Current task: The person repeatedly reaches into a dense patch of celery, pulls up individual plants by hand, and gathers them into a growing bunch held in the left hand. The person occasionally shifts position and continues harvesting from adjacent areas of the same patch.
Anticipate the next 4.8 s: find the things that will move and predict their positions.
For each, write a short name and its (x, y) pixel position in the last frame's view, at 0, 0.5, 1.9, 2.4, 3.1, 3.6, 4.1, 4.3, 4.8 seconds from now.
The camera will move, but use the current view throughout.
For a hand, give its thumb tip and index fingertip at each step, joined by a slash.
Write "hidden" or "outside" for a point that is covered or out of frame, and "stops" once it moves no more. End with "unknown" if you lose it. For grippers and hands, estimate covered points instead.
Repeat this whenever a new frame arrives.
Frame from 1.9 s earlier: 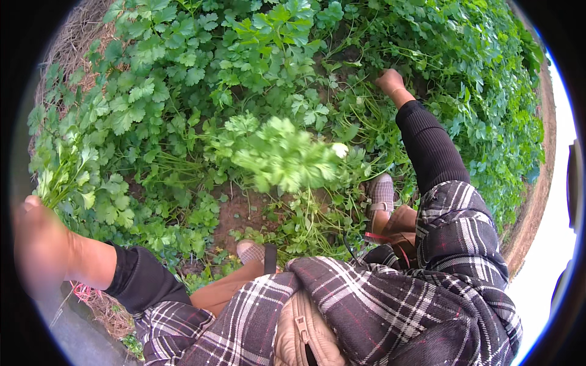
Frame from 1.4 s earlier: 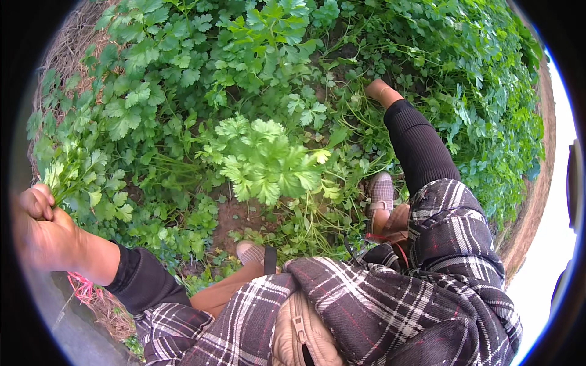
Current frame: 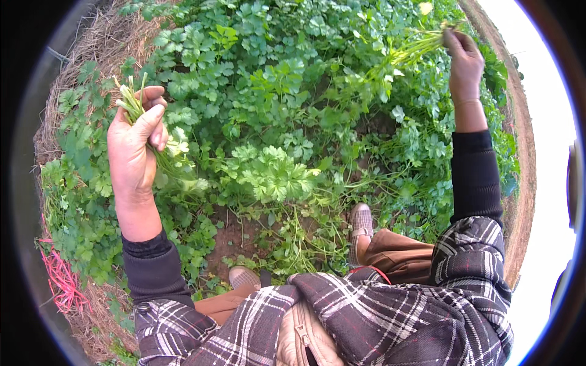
bunch of leafy celery stalks: (157, 146) (215, 174) (359, 188) (357, 191) outside outside outside outside outside
slender celery plant with a yellow leaf: (403, 55) (365, 187) (366, 176) hidden hidden hidden hidden hidden hidden
left hand: (156, 108)/(158, 89) (306, 147)/(313, 141) (379, 156)/(374, 146) (379, 150)/(371, 147) outside outside outside outside outside
right hand: (447, 35)/(445, 32) (413, 141)/(404, 130) (389, 142)/(379, 138) (395, 119)/(384, 118) (270, 250)/(259, 244) (294, 280)/(287, 276) (228, 313)/(221, 306) (197, 320)/(190, 310) (236, 350)/(231, 341)

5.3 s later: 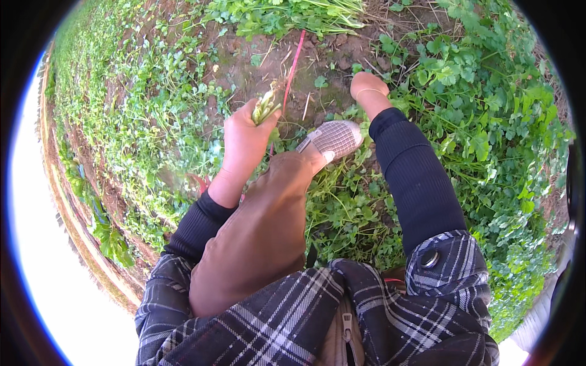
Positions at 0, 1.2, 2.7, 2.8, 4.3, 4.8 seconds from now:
bunch of leafy celery stalks: (265, 110) (293, 101) (272, 114) (270, 112) (412, 198) (402, 201)
left hand: (279, 115)/(270, 113) (302, 106)/(293, 99) (283, 116)/(277, 112) (282, 117)/(277, 113) (434, 189)/(434, 180) (421, 200)/(421, 190)
right hand: (361, 89)/(361, 90) (448, 76)/(442, 68) (408, 74)/(408, 76) (406, 76)/(406, 78) (447, 183)/(437, 175) (435, 199)/(430, 192)

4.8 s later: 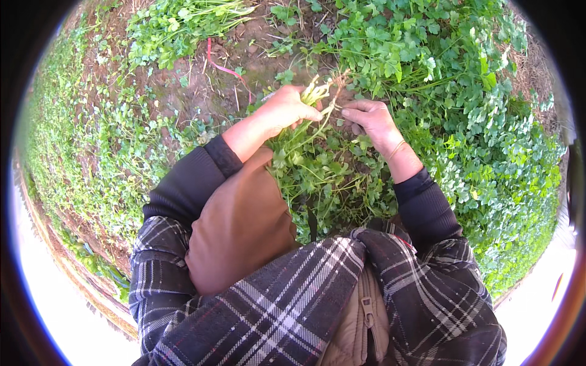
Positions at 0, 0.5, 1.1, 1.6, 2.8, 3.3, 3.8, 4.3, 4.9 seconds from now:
bunch of leafy celery stalks: (302, 128) (301, 129) (287, 125) (150, 99) (156, 99) (153, 96) (160, 103) (170, 87) (169, 91)
left hand: (320, 117)/(318, 110) (313, 121)/(315, 114) (303, 116)/(305, 108) (139, 84)/(143, 72) (146, 80)/(159, 77) (144, 80)/(156, 78) (151, 87)/(162, 87) (161, 66)/(175, 66) (158, 78)/(168, 78)
right hand: (345, 112)/(341, 109) (344, 113)/(345, 112) (326, 110)/(326, 101) (268, 59)/(267, 56) (311, 7)/(317, 9) (314, 2)/(319, 3) (313, 11)/(321, 11) (367, 7)/(369, 7) outside

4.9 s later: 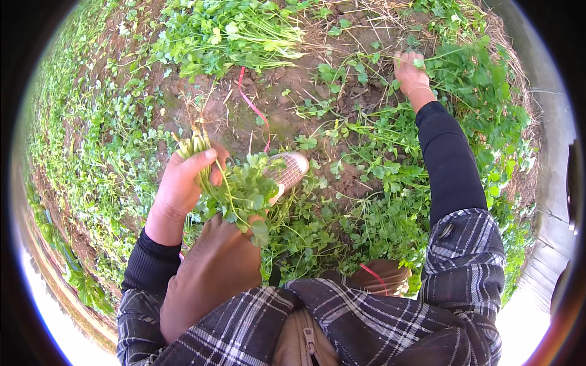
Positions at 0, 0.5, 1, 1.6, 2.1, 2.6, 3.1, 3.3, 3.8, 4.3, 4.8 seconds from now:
bunch of leafy celery stalks: (224, 178) (235, 184) (237, 168) (284, 163) (370, 190) hidden (449, 316) (410, 280) (372, 247) (381, 254) (380, 257)
large celery plant with long roots: (458, 73) (459, 102) (449, 121) (456, 126) (438, 144) (562, 247) (432, 299) (405, 276) (375, 253) (384, 252) (381, 261)
left hand: (212, 154)/(223, 155) (224, 159)/(233, 160) (231, 138)/(238, 144) (277, 127)/(281, 133) (377, 160)/(374, 154) unknown
right hand: (404, 73)/(400, 59) (399, 77)/(399, 77) (396, 83)/(400, 82) (412, 86)/(412, 86) (474, 120)/(472, 121) unknown

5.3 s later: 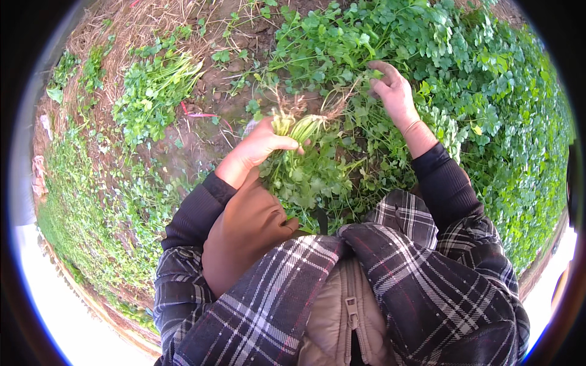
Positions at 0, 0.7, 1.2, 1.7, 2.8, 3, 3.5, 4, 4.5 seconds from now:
bunch of leafy celery stalks: (302, 156) (301, 141) (292, 147) (279, 152) (277, 156) (280, 156) (277, 157) (282, 157) (276, 162)
left hand: (297, 144)/(306, 126) (274, 118)/(290, 121) (276, 124)/(292, 122) (271, 124)/(281, 116) (267, 131)/(276, 128) (271, 130)/(280, 127) (270, 130)/(280, 123) (273, 124)/(279, 119) (259, 119)/(274, 120)
right hand: (371, 82)/(368, 66) (379, 74)/(376, 60) (325, 113)/(306, 107) (356, 105)/(351, 109) (339, 127)/(341, 117) (313, 122)/(314, 111) (313, 123)/(314, 120) (281, 110)/(284, 113) (281, 120)/(285, 117)

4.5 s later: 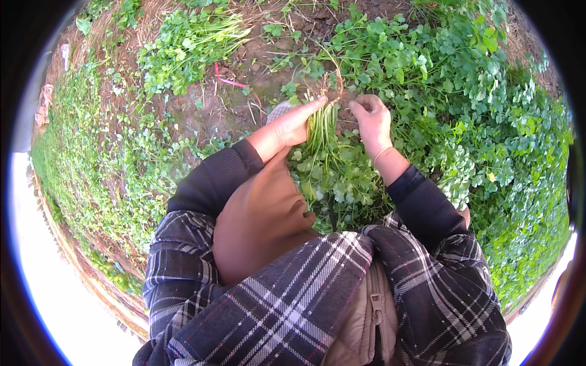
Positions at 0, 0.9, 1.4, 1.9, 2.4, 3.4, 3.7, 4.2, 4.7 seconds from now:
bunch of leafy celery stalks: (325, 145) (329, 146) (320, 141) (331, 144) (332, 145) (335, 143) (334, 142) (316, 130) (328, 130)
left hand: (322, 97)/(334, 103) (332, 111)/(338, 110) (322, 98)/(331, 103) (337, 116)/(344, 113) (332, 134)/(345, 121) (339, 131)/(350, 121) (340, 128)/(349, 117) (322, 94)/(325, 97) (340, 102)/(344, 97)
right hand: (344, 106)/(347, 104) (353, 124)/(354, 121) (330, 141)/(331, 141) (350, 115)/(347, 116) (343, 107)/(338, 108) (341, 96)/(340, 92) (330, 88)/(329, 86) (313, 121)/(319, 121) (353, 125)/(349, 114)

